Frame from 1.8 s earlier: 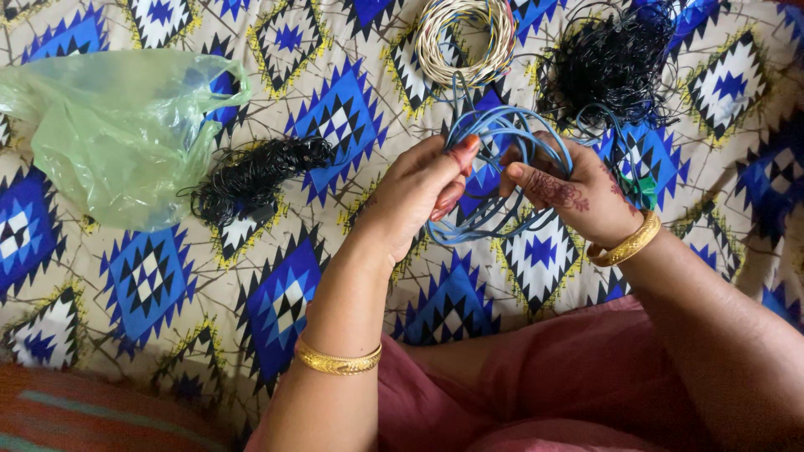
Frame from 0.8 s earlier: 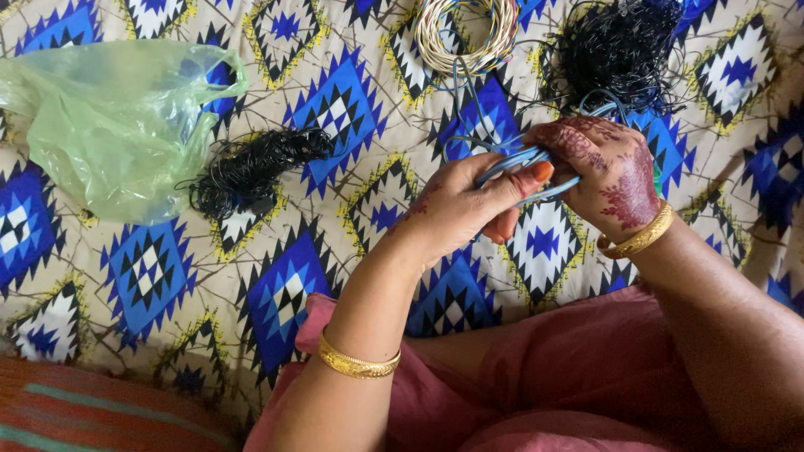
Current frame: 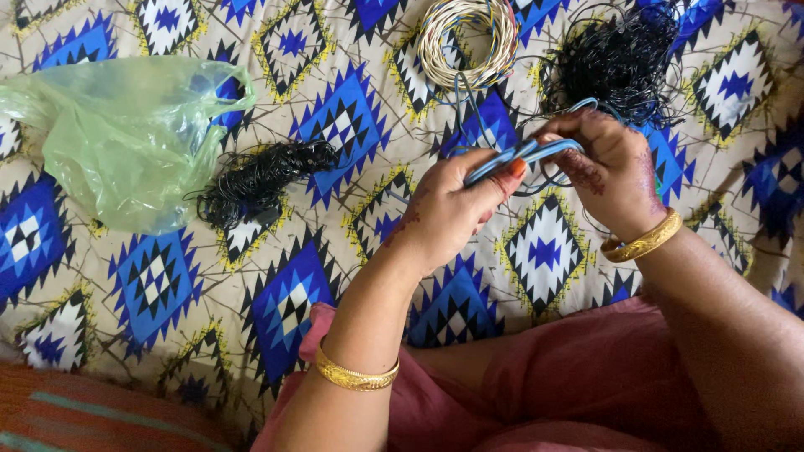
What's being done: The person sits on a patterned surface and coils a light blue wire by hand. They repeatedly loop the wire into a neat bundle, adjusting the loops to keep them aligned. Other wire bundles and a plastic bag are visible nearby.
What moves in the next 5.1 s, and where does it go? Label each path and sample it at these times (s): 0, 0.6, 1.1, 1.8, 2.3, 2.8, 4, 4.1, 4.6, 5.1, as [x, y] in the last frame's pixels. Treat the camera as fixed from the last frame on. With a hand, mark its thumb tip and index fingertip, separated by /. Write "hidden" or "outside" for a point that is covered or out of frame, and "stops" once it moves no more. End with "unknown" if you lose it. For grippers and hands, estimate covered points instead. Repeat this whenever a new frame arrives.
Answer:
light blue wire: [518, 159] [534, 184] [550, 187] [493, 159] [327, 129] [437, 135] [383, 120] [298, 108] [486, 172] [492, 193]
left hand: [518, 177]/[522, 184] [537, 198]/[519, 226] [536, 188]/[546, 223] [457, 129]/[449, 170] [229, 95]/[262, 132] [403, 111]/[433, 99] [410, 122]/[402, 130] [328, 100]/[325, 112] [476, 175]/[471, 195] [469, 164]/[475, 176]
right hand: [543, 148]/[540, 121] [532, 201]/[549, 193] [536, 186]/[558, 181] [528, 168]/[534, 142] [637, 109]/[640, 126] [503, 215]/[496, 209] [645, 97]/[663, 95] [691, 90]/[702, 94] [513, 232]/[532, 111] [526, 171]/[522, 179]

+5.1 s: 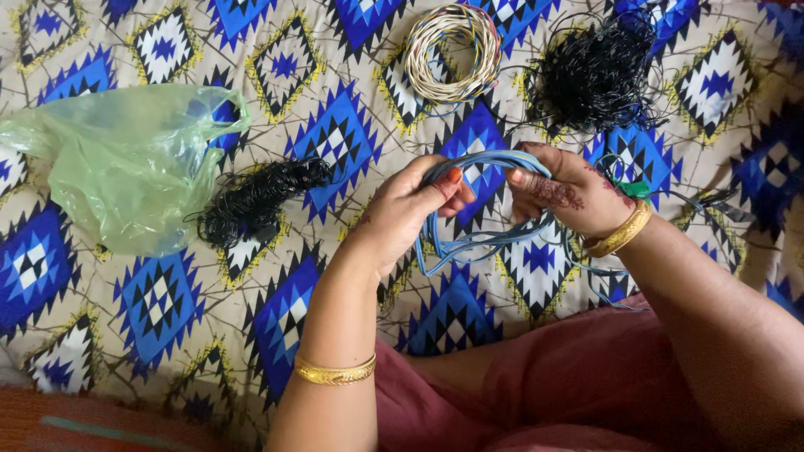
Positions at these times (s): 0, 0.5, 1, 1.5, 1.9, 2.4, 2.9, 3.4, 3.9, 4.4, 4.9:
light blue wire: [484, 201] [445, 163] [307, 139] [420, 139] [432, 173] [467, 201] [467, 169] [342, 155] [402, 151] [310, 154] [289, 138]
left hand: [458, 174]/[465, 184] [364, 131]/[377, 153] [227, 133]/[253, 152] [459, 145]/[456, 152] [478, 173]/[463, 167] [489, 191]/[481, 201] [428, 154]/[436, 181] [415, 149]/[385, 146] [462, 165]/[438, 154] [302, 125]/[311, 147] [233, 127]/[262, 145]
right hand: [516, 177]/[513, 186] [523, 191]/[514, 182] [570, 115]/[559, 126] [494, 226]/[494, 221] [493, 221]/[503, 212] [509, 194]/[521, 175] [520, 181]/[535, 146] [544, 147]/[556, 138] [514, 174]/[515, 141] [755, 62]/[733, 70] [723, 53]/[711, 50]

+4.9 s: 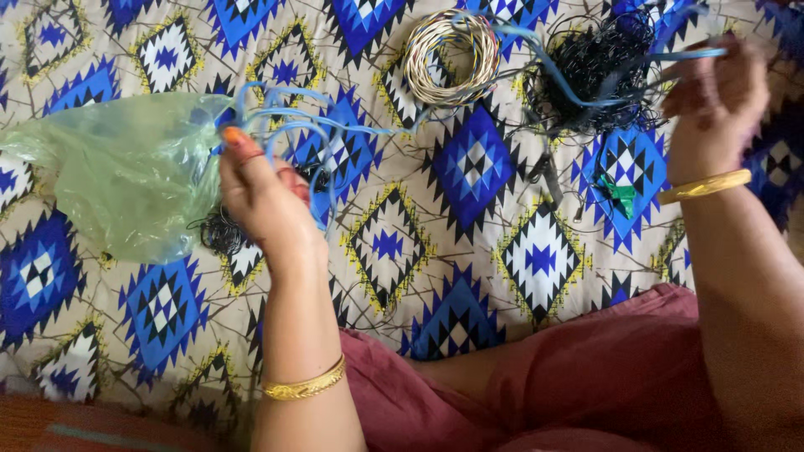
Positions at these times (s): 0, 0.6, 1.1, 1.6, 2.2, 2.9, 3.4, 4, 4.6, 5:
light blue wire: [289, 144] [455, 185] [477, 187] [487, 170] [465, 185] [519, 167] [491, 219] [499, 234] [484, 205] [487, 217]
left hand: [234, 134]/[263, 151] [465, 183]/[462, 202] [460, 223]/[446, 206] [442, 160]/[440, 164] [467, 194]/[457, 185] [475, 168]/[480, 187] [517, 238]/[484, 174] [523, 239]/[490, 260] [478, 198]/[472, 203] [490, 236]/[490, 235]
right hand: [718, 57]/[706, 53] [476, 240]/[487, 144] [510, 173]/[504, 175] [504, 195]/[504, 158] [489, 227]/[500, 136] [552, 143]/[561, 148] [524, 211]/[510, 181] [514, 243]/[496, 206] [505, 211]/[503, 174] [500, 226]/[491, 188]

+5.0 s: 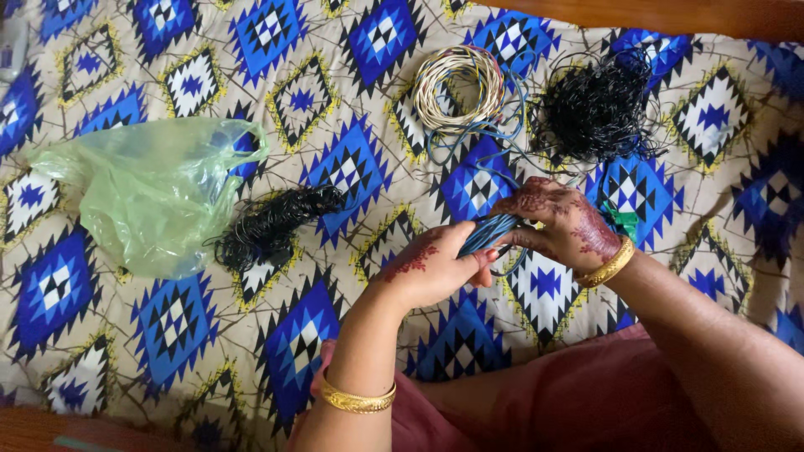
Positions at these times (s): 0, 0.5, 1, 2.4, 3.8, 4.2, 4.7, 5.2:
light blue wire: [490, 235] [491, 230] [490, 229] [368, 156] [443, 174] [457, 185] [474, 191] [507, 219]
left hand: [493, 253]/[493, 252] [486, 248]/[479, 235] [485, 249]/[478, 237] [293, 141]/[332, 169] [474, 184]/[462, 197] [486, 198]/[471, 209] [496, 200]/[463, 201] [527, 230]/[502, 222]
right hand: [503, 243]/[494, 207] [498, 242]/[490, 205] [498, 245]/[489, 206] [553, 160]/[560, 154] [494, 277]/[481, 261] [491, 244]/[498, 223] [515, 217]/[533, 189] [504, 238]/[492, 187]

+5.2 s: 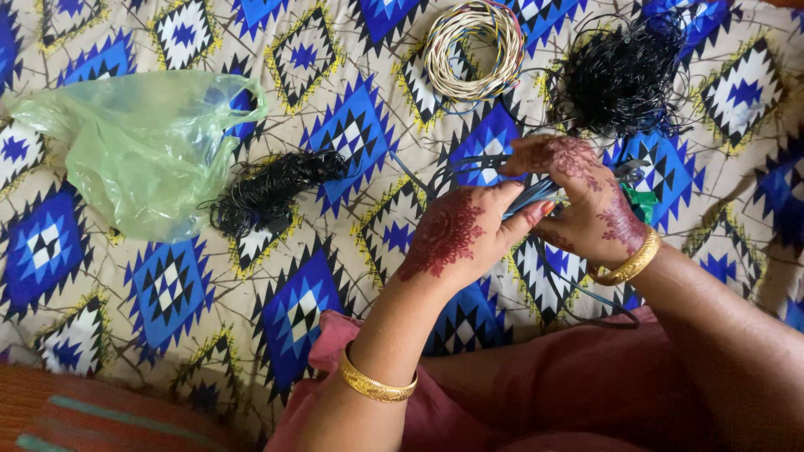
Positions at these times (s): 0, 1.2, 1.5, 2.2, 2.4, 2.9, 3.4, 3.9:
light blue wire: [525, 195] [556, 178] [565, 175] [566, 178] [566, 178] [563, 194] [558, 190] [453, 149]
left hand: [547, 208]/[519, 199] [549, 209]/[548, 197] [559, 204]/[550, 193] [559, 210]/[551, 202] [561, 209]/[553, 202] [560, 221]/[547, 210] [556, 215]/[531, 210] [422, 136]/[430, 169]
right hand: [519, 215]/[512, 159] [574, 172]/[565, 145] [595, 179]/[574, 150] [597, 181]/[573, 157] [598, 182]/[573, 159] [610, 196]/[567, 168] [580, 202]/[554, 162] [523, 199]/[527, 162]

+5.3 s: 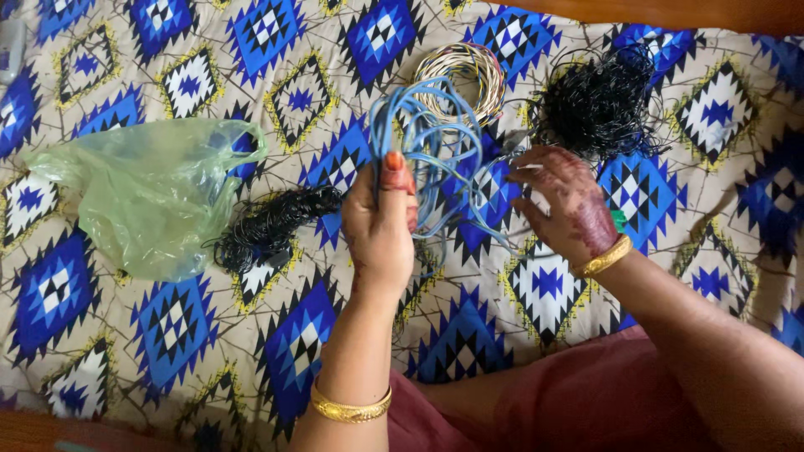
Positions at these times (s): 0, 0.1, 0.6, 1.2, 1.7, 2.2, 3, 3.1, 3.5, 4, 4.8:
light blue wire: [427, 157] [460, 157] [235, 158] [391, 158] [413, 148] [512, 197] [366, 150] [483, 183] [495, 265] [496, 225] [395, 177]
left hand: [393, 161]/[409, 187] [417, 166]/[433, 192] [145, 190]/[208, 194] [340, 147]/[365, 185] [402, 157]/[414, 191] [412, 175]/[428, 224] [379, 160]/[393, 173] [471, 188]/[477, 213] [520, 262]/[492, 267] [487, 205]/[484, 225] [312, 141]/[343, 167]
right hand: [511, 202]/[505, 175] [501, 235]/[483, 201] [592, 144]/[584, 149] [555, 168]/[535, 143] [547, 202]/[513, 203] [569, 146]/[563, 161] [489, 294]/[491, 267] [498, 274]/[509, 245] [521, 214]/[534, 189] [550, 177]/[545, 165] [554, 167]/[559, 157]

